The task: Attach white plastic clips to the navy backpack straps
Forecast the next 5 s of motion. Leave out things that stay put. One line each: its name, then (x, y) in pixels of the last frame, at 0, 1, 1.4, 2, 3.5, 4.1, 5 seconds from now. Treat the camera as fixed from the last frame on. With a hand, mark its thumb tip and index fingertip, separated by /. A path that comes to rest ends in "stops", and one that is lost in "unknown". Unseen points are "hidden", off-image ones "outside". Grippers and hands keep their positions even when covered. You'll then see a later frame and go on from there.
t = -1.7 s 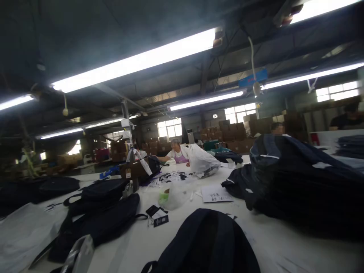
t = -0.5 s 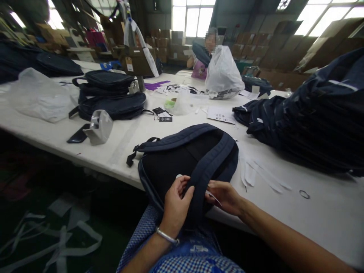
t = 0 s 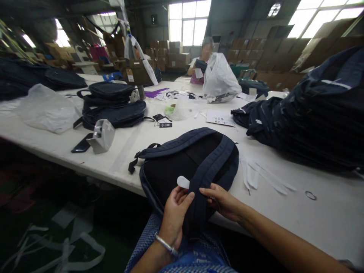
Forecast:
white plastic clip: (185, 184) (189, 180) (187, 180) (191, 181) (192, 179) (190, 173) (200, 183)
left hand: (193, 192)/(187, 185) (192, 189)/(190, 180) (186, 184)/(186, 179) (189, 184)/(188, 180) (189, 182)/(187, 187) (184, 177)/(186, 182) (192, 193)/(190, 180)
right hand: (201, 189)/(202, 193) (195, 182)/(191, 183) (190, 183)/(190, 185) (190, 183)/(193, 180) (194, 189)/(191, 188) (196, 187)/(191, 185) (195, 189)/(195, 191)

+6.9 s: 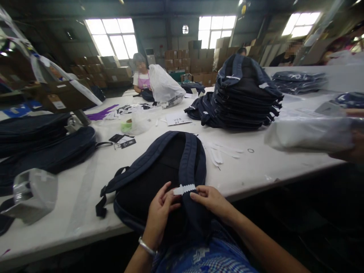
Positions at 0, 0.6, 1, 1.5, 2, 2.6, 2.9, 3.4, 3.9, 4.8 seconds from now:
navy backpack: (163, 182) (175, 177) (176, 174) (165, 189) (162, 176) (162, 175) (164, 176) (165, 174) (160, 173) (166, 186)
white plastic clip: (184, 190) (200, 168) stops
left hand: (173, 191)/(170, 183) (156, 223)/(153, 207) (136, 192)/(134, 188) (126, 125)/(132, 127) (112, 104)/(116, 111) (119, 115)/(121, 114) (121, 130)/(127, 131) (107, 118)/(116, 119) (119, 127)/(123, 134) (124, 167)/(131, 172)
right hand: (193, 194)/(191, 194) (215, 175)/(217, 166) (161, 185)/(160, 186) (149, 134)/(144, 152) (131, 82)/(128, 80) (117, 83)/(117, 82) (124, 83)/(123, 76) (121, 63)/(121, 56) unknown

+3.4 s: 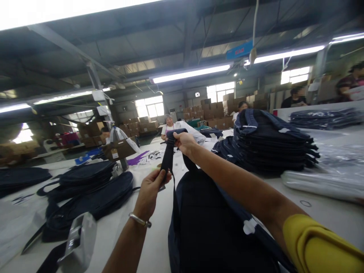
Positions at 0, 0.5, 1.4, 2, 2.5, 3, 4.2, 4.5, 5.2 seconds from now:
navy backpack: (212, 227) (209, 225) (214, 245) (217, 248) (216, 250) (214, 247) (214, 238) (214, 237) (219, 236)
left hand: (166, 171)/(168, 171) (174, 178)/(174, 183) (170, 216)/(175, 223) (166, 229)/(170, 228) (170, 229)/(174, 226) (172, 230)/(174, 224) (184, 227)/(184, 220) (173, 232)/(173, 245) (186, 230)/(186, 224)

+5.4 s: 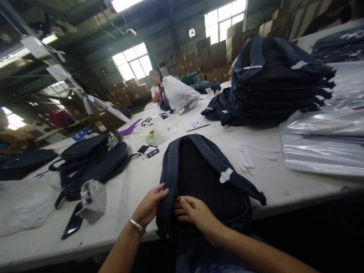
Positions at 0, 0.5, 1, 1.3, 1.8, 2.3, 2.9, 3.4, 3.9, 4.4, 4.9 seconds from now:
navy backpack: (202, 188) (202, 190) (200, 192) (199, 193) (195, 196) (199, 202) (196, 196) (198, 196) (199, 197) (202, 197) (199, 196)
white plastic clip: hidden hidden hidden hidden hidden hidden hidden (244, 153) (220, 165) (163, 203) (163, 206)
left hand: (170, 190)/(173, 184) (181, 201)/(183, 192) (179, 225)/(177, 208) (175, 216)/(178, 211) (175, 214)/(175, 203) (177, 216)/(179, 204) (177, 211)/(177, 209) unknown
right hand: (181, 199)/(176, 201) (186, 177)/(179, 193) (178, 196)/(176, 202) (173, 205)/(174, 207) (176, 236)/(179, 242) (173, 238)/(174, 251) (182, 212)/(188, 222) (248, 152)/(246, 153) (228, 166)/(228, 173) (174, 212)/(175, 214) (173, 212)/(175, 214)

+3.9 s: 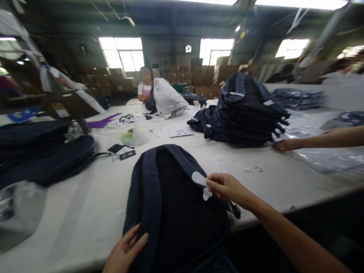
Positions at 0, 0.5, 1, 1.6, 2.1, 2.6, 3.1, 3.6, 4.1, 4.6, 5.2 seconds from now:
white plastic clip: (201, 180) (130, 224) (129, 228) (130, 229) (144, 236) (135, 228) (138, 227) (140, 226) (137, 228) (135, 231) (135, 231)
right hand: (209, 182)/(208, 188) (143, 236)/(143, 238) (142, 237)/(142, 239) (141, 235)/(145, 237) (151, 235)/(155, 231) (140, 232)/(138, 233) (141, 223)/(143, 225) (139, 225)/(142, 224) (141, 226)/(136, 221) (143, 230)/(139, 238) (145, 233)/(139, 241)

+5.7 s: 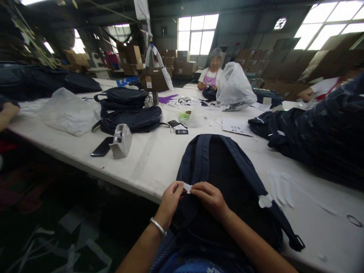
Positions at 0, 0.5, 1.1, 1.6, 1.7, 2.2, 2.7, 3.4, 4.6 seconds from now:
navy backpack: (226, 196) (228, 196) (227, 197) (228, 198) (228, 198) (228, 198) (228, 198) (228, 209) (249, 214)
white plastic clip: (187, 187) (196, 190) (197, 189) (196, 189) (197, 190) (199, 194) stops
left hand: (185, 183)/(187, 187) (196, 190)/(193, 184) (197, 190)/(197, 188) (196, 189)/(196, 187) (197, 189)/(195, 186) (185, 188)/(176, 173) (201, 200)/(206, 183) (239, 250)/(248, 217) (267, 216)/(250, 203)
right hand: (198, 194)/(191, 192) (203, 196)/(204, 201) (207, 186)/(205, 193) (206, 195)/(203, 189) (206, 199)/(205, 186) (231, 205)/(231, 192) (273, 219)/(278, 201) (291, 266)/(279, 270) (272, 246)/(283, 231)

